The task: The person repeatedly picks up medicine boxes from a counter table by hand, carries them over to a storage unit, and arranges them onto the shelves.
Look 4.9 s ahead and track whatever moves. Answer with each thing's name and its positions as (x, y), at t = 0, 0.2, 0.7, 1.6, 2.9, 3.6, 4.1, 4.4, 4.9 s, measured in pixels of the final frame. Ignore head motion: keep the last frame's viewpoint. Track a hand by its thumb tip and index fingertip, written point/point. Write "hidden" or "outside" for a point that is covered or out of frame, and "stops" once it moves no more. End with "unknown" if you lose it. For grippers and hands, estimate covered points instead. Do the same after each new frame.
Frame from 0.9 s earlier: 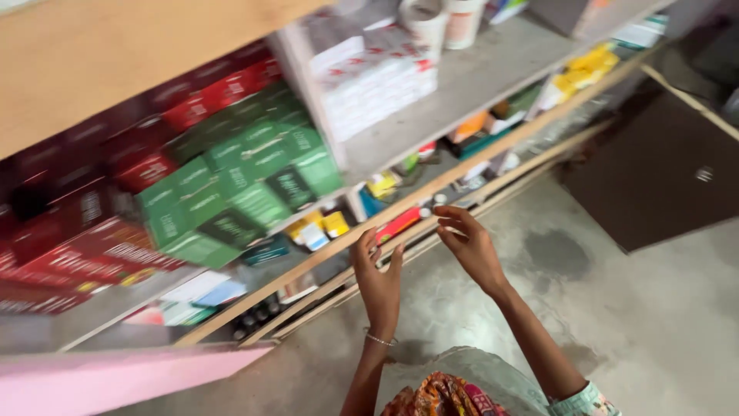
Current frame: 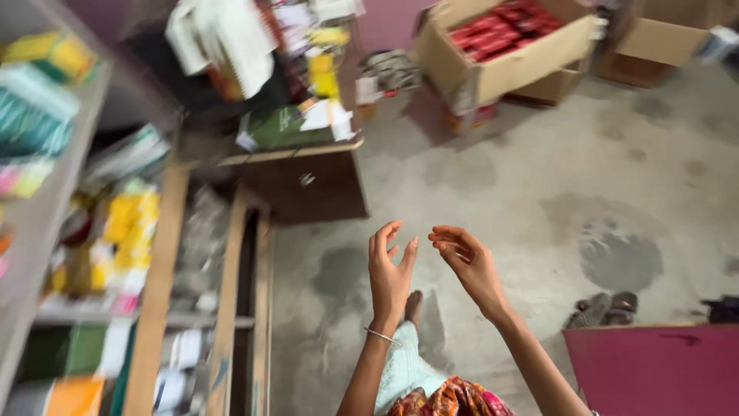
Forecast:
left hand: (416, 238)/(401, 222) (433, 183)/(423, 169) (543, 118)/(544, 105) outside outside outside outside outside outside
right hand: (441, 241)/(435, 227) (457, 192)/(455, 180) (565, 153)/(578, 147) outside outside outside outside outside outside

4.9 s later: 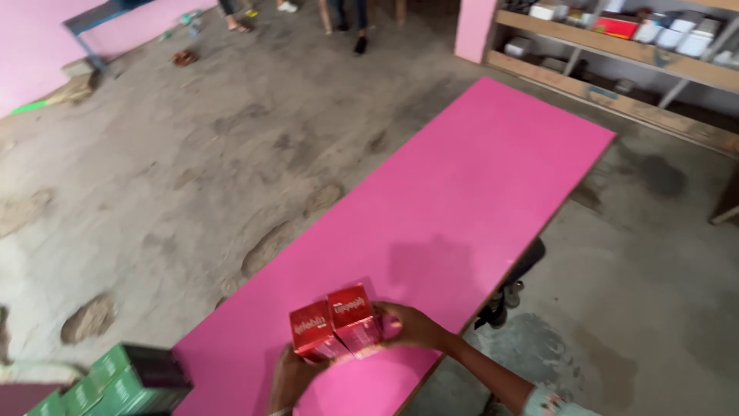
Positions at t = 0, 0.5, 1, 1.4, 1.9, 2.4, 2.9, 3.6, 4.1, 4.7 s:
bunch of red Iglobin syrup boxes: (336, 326) (579, 308) outside outside outside outside outside outside outside outside
left hand: (331, 361)/(319, 345) (507, 336)/(485, 290) (685, 327)/(660, 279) outside/(727, 182) outside/(729, 57) outside outside outside outside outside
right hand: (377, 348)/(365, 301) (560, 346)/(560, 306) outside outside outside outside outside outside outside outside

